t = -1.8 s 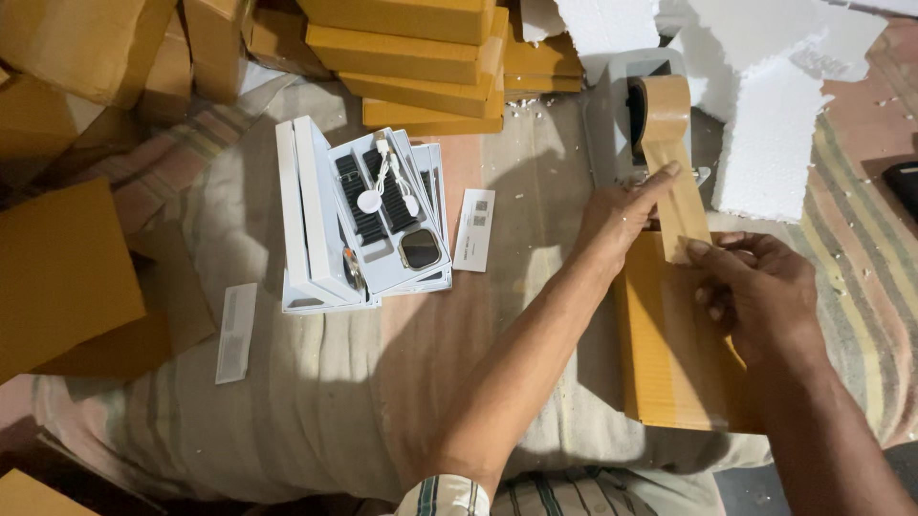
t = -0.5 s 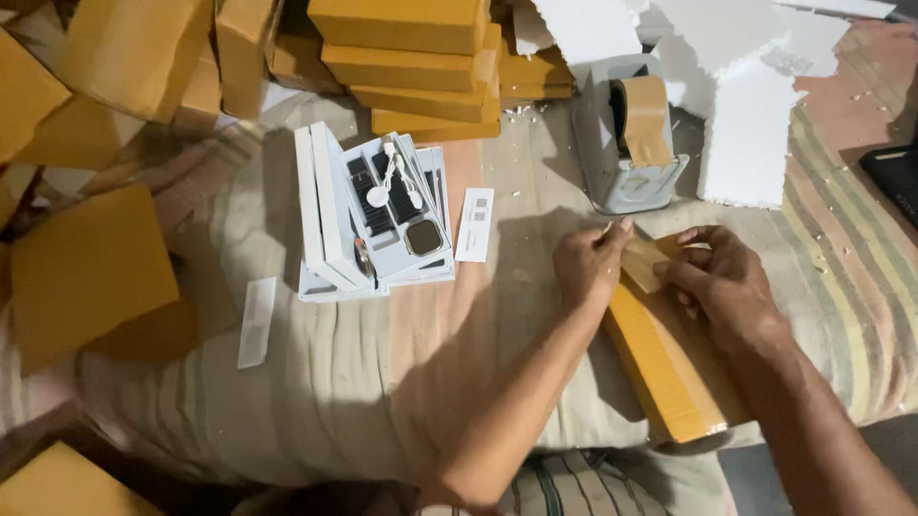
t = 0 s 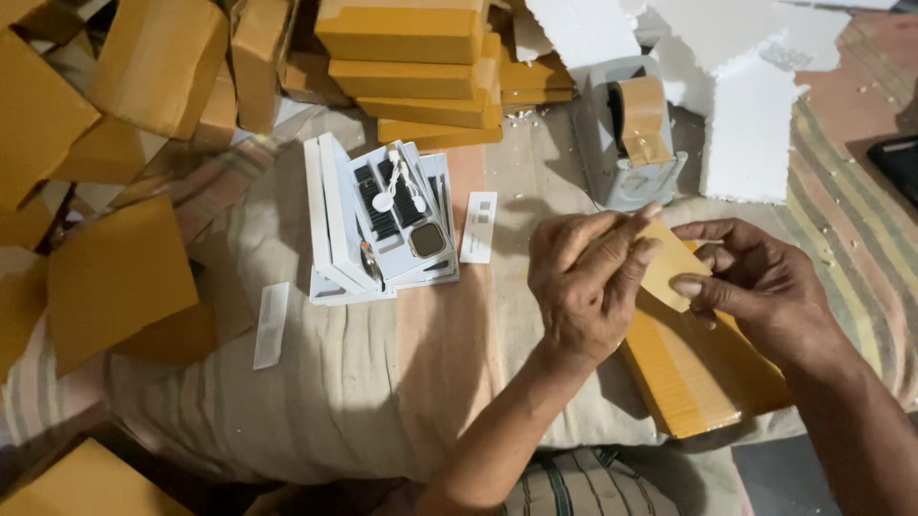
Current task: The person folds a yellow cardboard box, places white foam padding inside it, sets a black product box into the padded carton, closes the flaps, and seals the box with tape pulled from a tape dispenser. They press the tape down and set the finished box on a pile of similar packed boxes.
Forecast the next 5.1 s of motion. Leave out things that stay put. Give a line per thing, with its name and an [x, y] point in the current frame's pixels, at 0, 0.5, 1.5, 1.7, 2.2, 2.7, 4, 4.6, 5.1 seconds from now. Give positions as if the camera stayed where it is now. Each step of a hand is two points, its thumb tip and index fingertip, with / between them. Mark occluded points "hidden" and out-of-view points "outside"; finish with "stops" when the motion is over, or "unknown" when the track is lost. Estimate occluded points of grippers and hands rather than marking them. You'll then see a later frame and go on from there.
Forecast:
yellow cardboard box: [691, 348] [651, 346] [638, 363] [638, 363] [638, 363] [631, 360] [689, 288] [683, 319] [692, 336]
strip of brown tape: [668, 264] [660, 246] [669, 256] [659, 255] [651, 258] [642, 258] [692, 275] [685, 304] [694, 330]
left hand: [659, 243]/[647, 204] [656, 248]/[655, 207] [634, 250]/[625, 225] [622, 256]/[616, 224] [618, 262]/[610, 230] [600, 257]/[565, 230] [659, 266]/[626, 230] [635, 291]/[612, 255] [680, 370]/[636, 278]
right hand: [684, 284]/[682, 233] [679, 328]/[710, 317] [699, 283]/[703, 293] [684, 273]/[694, 288] [683, 278]/[695, 284] [685, 280]/[749, 267] [743, 271]/[758, 249] [704, 294]/[749, 275] [747, 352]/[763, 296]

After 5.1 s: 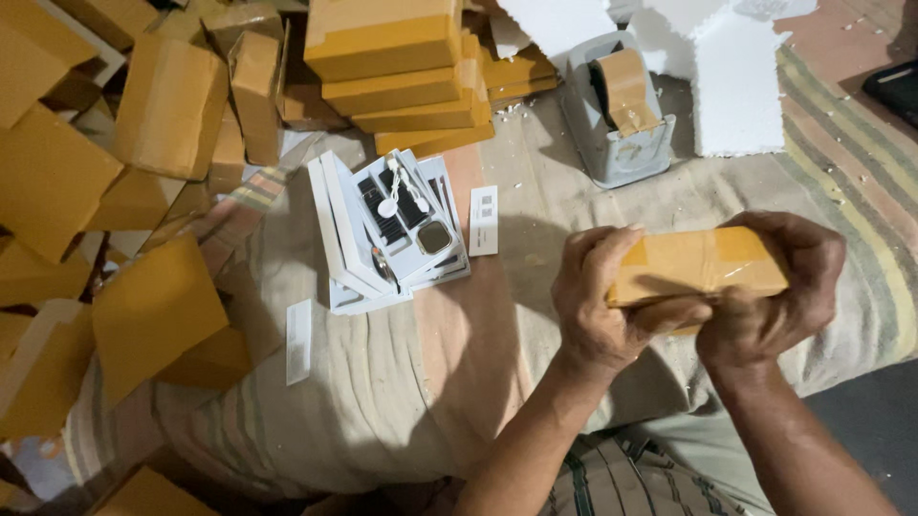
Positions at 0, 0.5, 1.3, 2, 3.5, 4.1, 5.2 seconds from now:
yellow cardboard box: [696, 275] [696, 268] [681, 253] [682, 271] [648, 268] [634, 265] [634, 272]
strip of brown tape: [696, 268] [697, 256] [685, 237] [681, 269] hidden hidden hidden
left hand: [686, 304]/[632, 228] [658, 297]/[630, 224] [639, 240]/[620, 210] [606, 257]/[625, 238] [629, 248]/[596, 211] [562, 226]/[556, 232] [576, 245]/[562, 212]
right hand: [750, 278]/[761, 230] [775, 279]/[772, 223] [680, 241]/[715, 211] [742, 238]/[734, 222] [656, 253]/[685, 200] [578, 236]/[592, 232] [623, 256]/[632, 211]

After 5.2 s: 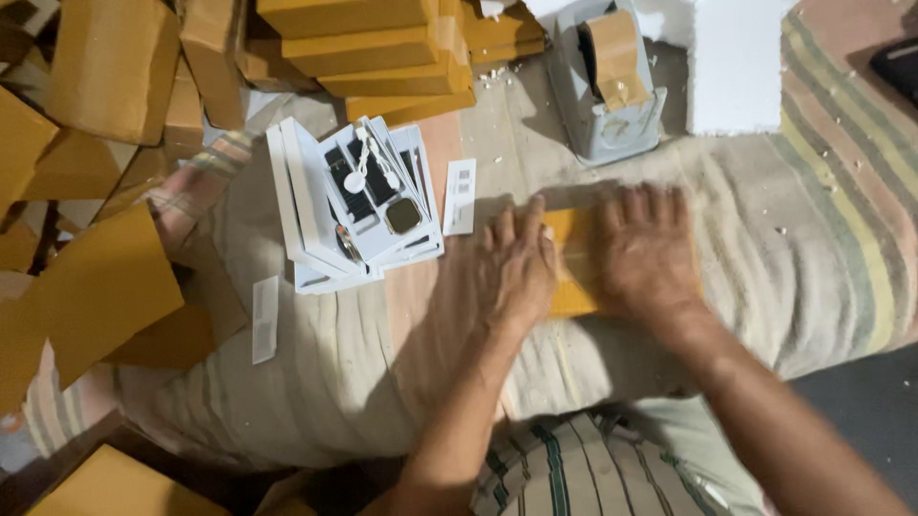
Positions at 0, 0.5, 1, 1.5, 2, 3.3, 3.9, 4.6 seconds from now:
yellow cardboard box: [605, 259] [599, 250] [622, 237] [613, 260] [618, 264] [618, 250] [612, 247] [623, 250]
left hand: [547, 230]/[535, 194] [549, 322]/[532, 254] [545, 271]/[510, 203] [476, 259]/[491, 218] [529, 243]/[526, 216] [588, 318]/[557, 236] [574, 279]/[528, 211] [562, 201]/[532, 195]
right hand: [596, 242]/[608, 194] [646, 319]/[658, 233] [695, 260]/[713, 175] [539, 273]/[564, 212] [600, 209]/[623, 214] [635, 315]/[670, 189] [641, 269]/[668, 186] [653, 200]/[668, 191]

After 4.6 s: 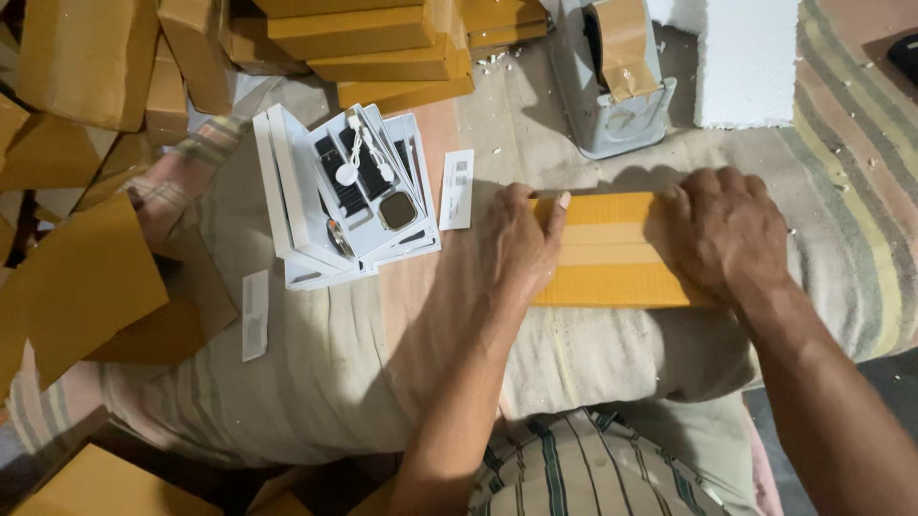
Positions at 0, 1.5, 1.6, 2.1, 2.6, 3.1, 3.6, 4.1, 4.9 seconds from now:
yellow cardboard box: [625, 249] [616, 243] [619, 244] [616, 244] [624, 241] [618, 242] [617, 239] [616, 239] [609, 230]
left hand: [564, 197]/[532, 190] [517, 211]/[527, 223] [516, 211]/[525, 220] [530, 206]/[526, 212] [516, 207]/[519, 205] [534, 216]/[509, 191] [595, 221]/[571, 174] [551, 215]/[540, 182] [559, 300]/[541, 234]
right hand: [659, 198]/[674, 188] [644, 208]/[682, 141] [587, 220]/[618, 160] [613, 181]/[628, 190] [537, 233]/[549, 183] [694, 231]/[721, 176] [671, 237]/[693, 184] [649, 204]/[667, 180] [668, 306]/[679, 228]

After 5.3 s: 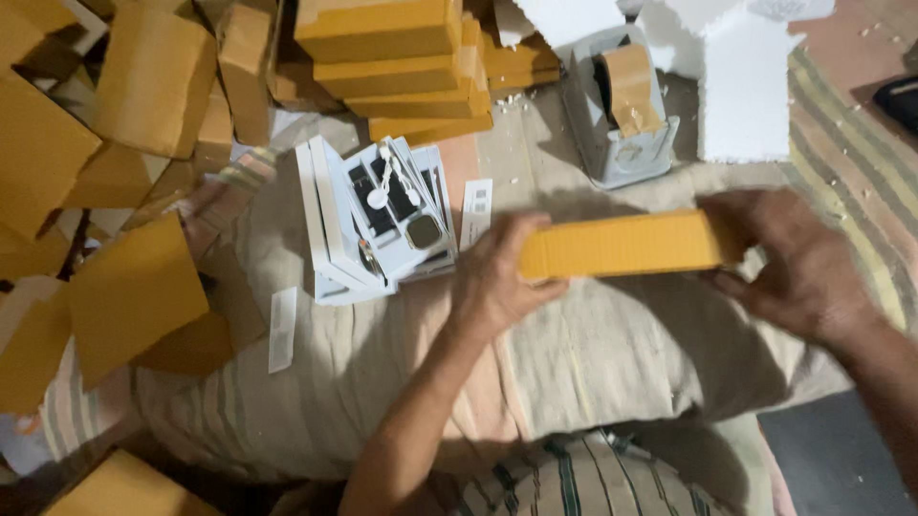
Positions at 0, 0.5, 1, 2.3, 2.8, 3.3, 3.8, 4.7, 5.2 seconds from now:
yellow cardboard box: [631, 245] [620, 254] [624, 258] [620, 259] [609, 259] [616, 257] [618, 257] [611, 257] [609, 257]
left hand: [567, 282]/[542, 214] [582, 238]/[548, 207] [567, 224]/[538, 219] [555, 224]/[539, 220] [518, 236]/[500, 216] [546, 242]/[528, 209] [555, 219]/[542, 217] [563, 223]/[539, 215] [570, 234]/[538, 210]
right hand: [701, 274]/[703, 198] [599, 242]/[627, 190] [629, 227]/[666, 199] [635, 220]/[660, 209] [635, 216]/[670, 174] [640, 234]/[669, 186] [632, 213]/[653, 197] [609, 226]/[652, 193] [620, 226]/[641, 189]

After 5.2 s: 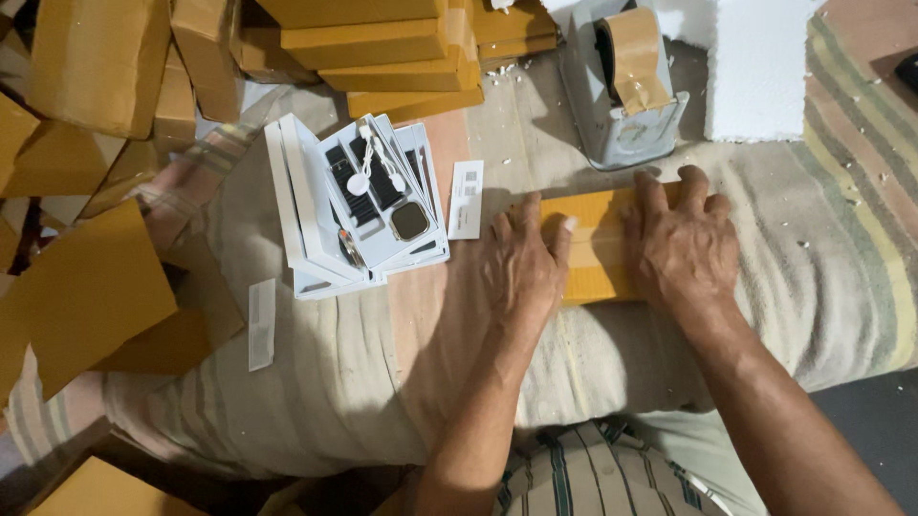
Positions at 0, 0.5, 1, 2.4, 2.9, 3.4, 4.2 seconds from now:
yellow cardboard box: [608, 245] [603, 243] [612, 254] outside outside stops
left hand: [567, 222]/[533, 194] [575, 228]/[509, 201] [513, 224]/[519, 192] [542, 234]/[538, 234] [545, 234]/[540, 234] [622, 186]/[604, 201] [621, 182]/[604, 196]
right hand: [622, 213]/[645, 172] [616, 222]/[653, 179] [677, 322]/[653, 198] outside [663, 216]/[682, 149] [722, 246]/[732, 200] outside

